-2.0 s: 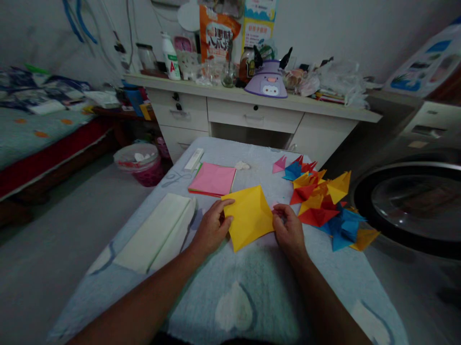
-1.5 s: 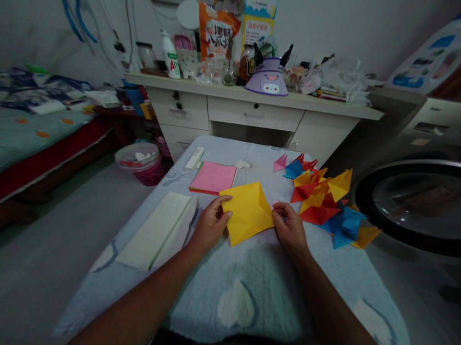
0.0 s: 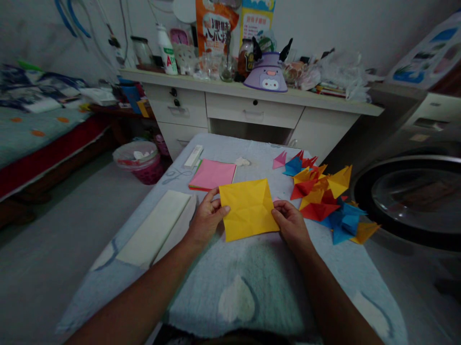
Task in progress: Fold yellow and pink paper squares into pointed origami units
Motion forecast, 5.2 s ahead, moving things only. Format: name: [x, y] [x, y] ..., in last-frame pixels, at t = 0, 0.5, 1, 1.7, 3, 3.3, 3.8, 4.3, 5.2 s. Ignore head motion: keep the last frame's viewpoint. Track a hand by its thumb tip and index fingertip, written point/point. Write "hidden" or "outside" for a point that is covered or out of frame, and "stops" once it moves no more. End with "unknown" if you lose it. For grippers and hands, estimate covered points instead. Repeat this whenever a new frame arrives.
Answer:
yellow origami paper square: [248, 209] [251, 206] [256, 216] [258, 215] [250, 211] [250, 214] [251, 212] [249, 208] [250, 213]
left hand: [232, 207]/[224, 189] [241, 217]/[241, 202] [241, 220]/[244, 209] [226, 212]/[235, 204] [234, 224]/[243, 221] [236, 221]/[240, 207] [233, 218]/[237, 202] [242, 228]/[247, 227] [221, 219]/[228, 218]
right hand: [272, 209]/[272, 208] [274, 210]/[277, 207] [280, 206]/[281, 197] [284, 208]/[287, 204] [267, 226]/[260, 225] [266, 219]/[263, 220] [267, 215]/[267, 206] [254, 221]/[258, 219] [275, 222]/[277, 210]

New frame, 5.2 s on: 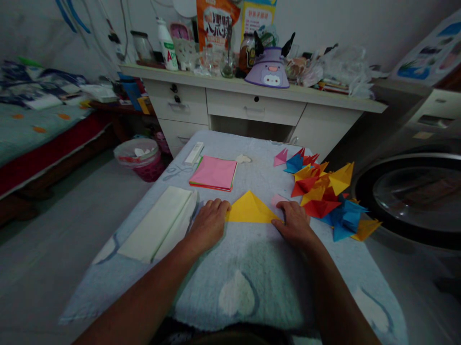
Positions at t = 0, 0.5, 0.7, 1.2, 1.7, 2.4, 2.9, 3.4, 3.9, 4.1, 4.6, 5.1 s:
yellow origami paper square: [250, 210] [251, 209] [252, 209] [249, 211] [256, 203] [252, 205] [247, 223] [244, 222] [243, 224] [242, 224] [245, 233] [249, 227]
left hand: [222, 216]/[229, 214] [219, 214]/[227, 212] [219, 217]/[229, 208] [227, 222]/[231, 219] [231, 209]/[230, 204] [226, 203]/[223, 192] [230, 213]/[233, 203] [230, 212]/[233, 206] [230, 215]/[235, 202] [231, 215]/[237, 203] [239, 221]/[246, 215] [232, 222]/[237, 223]
right hand: [275, 219]/[277, 207] [284, 221]/[278, 207] [286, 221]/[280, 207] [280, 227]/[270, 214] [274, 213]/[272, 213] [275, 212]/[272, 210] [267, 215]/[263, 209] [253, 220]/[250, 218] [249, 224]/[246, 220] [247, 224]/[245, 214] [245, 221]/[244, 221] [261, 214]/[260, 207]

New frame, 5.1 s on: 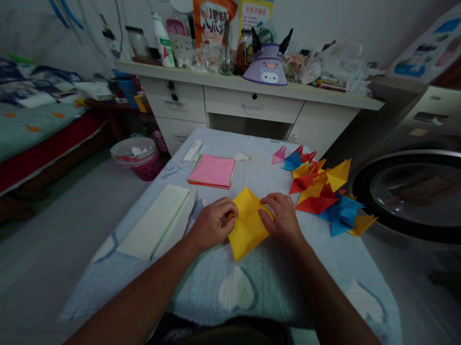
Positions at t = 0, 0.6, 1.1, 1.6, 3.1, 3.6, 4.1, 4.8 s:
yellow origami paper square: [248, 223] [249, 221] [248, 217] [246, 220] [241, 214] [246, 213] stops
left hand: [231, 219]/[236, 220] [231, 216]/[237, 213] [233, 213]/[238, 213] [236, 212]/[240, 212] [234, 206]/[235, 205] [242, 213]/[242, 212] [238, 207]/[237, 186] [247, 217]/[242, 215]
right hand: [260, 211]/[259, 204] [268, 223]/[262, 214] [263, 214]/[258, 214] [257, 214]/[256, 206] [248, 224]/[244, 211] [245, 222]/[244, 217] [247, 218]/[251, 222] [254, 212]/[256, 214]

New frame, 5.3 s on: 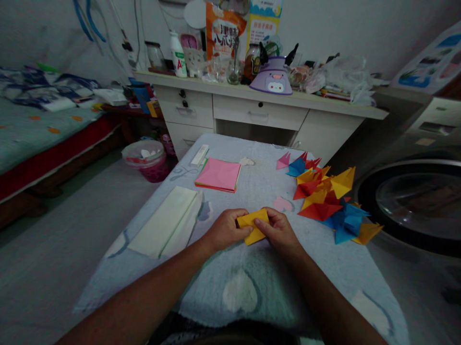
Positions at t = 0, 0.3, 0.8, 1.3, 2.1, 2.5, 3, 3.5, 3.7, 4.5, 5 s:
yellow origami paper square: [254, 224] [257, 223] [257, 223] [254, 219] [251, 208] [254, 213] [254, 212] [254, 212] [254, 212] [256, 212] [250, 207]
left hand: [253, 228]/[250, 227] [259, 227]/[255, 227] [259, 224]/[258, 222] [251, 214]/[247, 217] [249, 215]/[243, 209] [250, 215]/[247, 214] [245, 219]/[249, 205] [244, 218]/[248, 205] [243, 219]/[246, 211] [241, 220]/[251, 218] [244, 219]/[251, 211]
right hand: [255, 221]/[256, 220] [259, 219]/[260, 220] [265, 213]/[265, 217] [265, 212]/[266, 218] [257, 219]/[258, 209] [256, 219]/[257, 219] [255, 219]/[257, 219] [256, 220]/[257, 219] [256, 219]/[257, 218] [257, 217]/[258, 217] [260, 217]/[265, 203]

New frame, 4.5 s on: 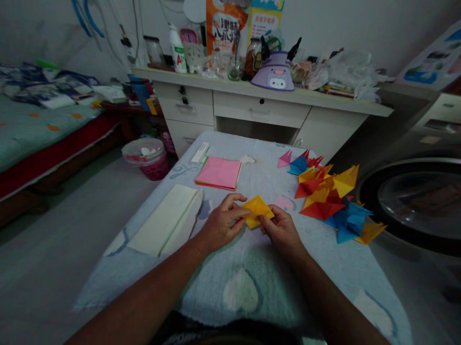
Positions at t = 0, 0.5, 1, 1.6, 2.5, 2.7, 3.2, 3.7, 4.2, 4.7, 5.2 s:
yellow origami paper square: [257, 211] [251, 206] [250, 203] [250, 206] [251, 204] [250, 205] [246, 211] [250, 216] stops
left hand: [242, 219]/[252, 217] [245, 218]/[252, 210] [242, 216]/[249, 205] [239, 217]/[251, 205] [243, 218]/[251, 208] [246, 220]/[250, 211] [245, 218]/[239, 189] [250, 223]/[248, 196] [247, 222]/[249, 220] stops
right hand: [258, 216]/[259, 216] [261, 216]/[266, 202] [264, 215]/[266, 205] [265, 220]/[258, 209] [260, 220]/[259, 217] [261, 219]/[259, 220] [257, 220]/[260, 212] [256, 219]/[257, 223] [261, 218]/[264, 214] [261, 219]/[262, 222] [261, 220]/[262, 216]

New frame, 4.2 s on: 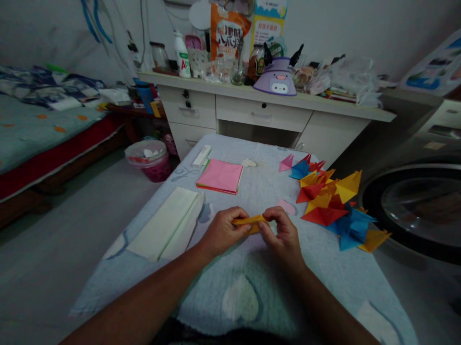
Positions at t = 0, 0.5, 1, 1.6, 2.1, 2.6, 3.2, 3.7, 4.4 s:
left hand: [248, 227]/[250, 225] [248, 225]/[250, 225] [248, 226]/[249, 227] [242, 227]/[248, 227] [244, 227]/[249, 227] [249, 226]/[250, 226] [249, 227]/[253, 211] [249, 227]/[252, 226] [247, 230]/[257, 229]
right hand: [262, 223]/[265, 219] [262, 225]/[263, 228] [262, 225]/[263, 222] [261, 229]/[261, 228] [258, 229]/[255, 225] stops

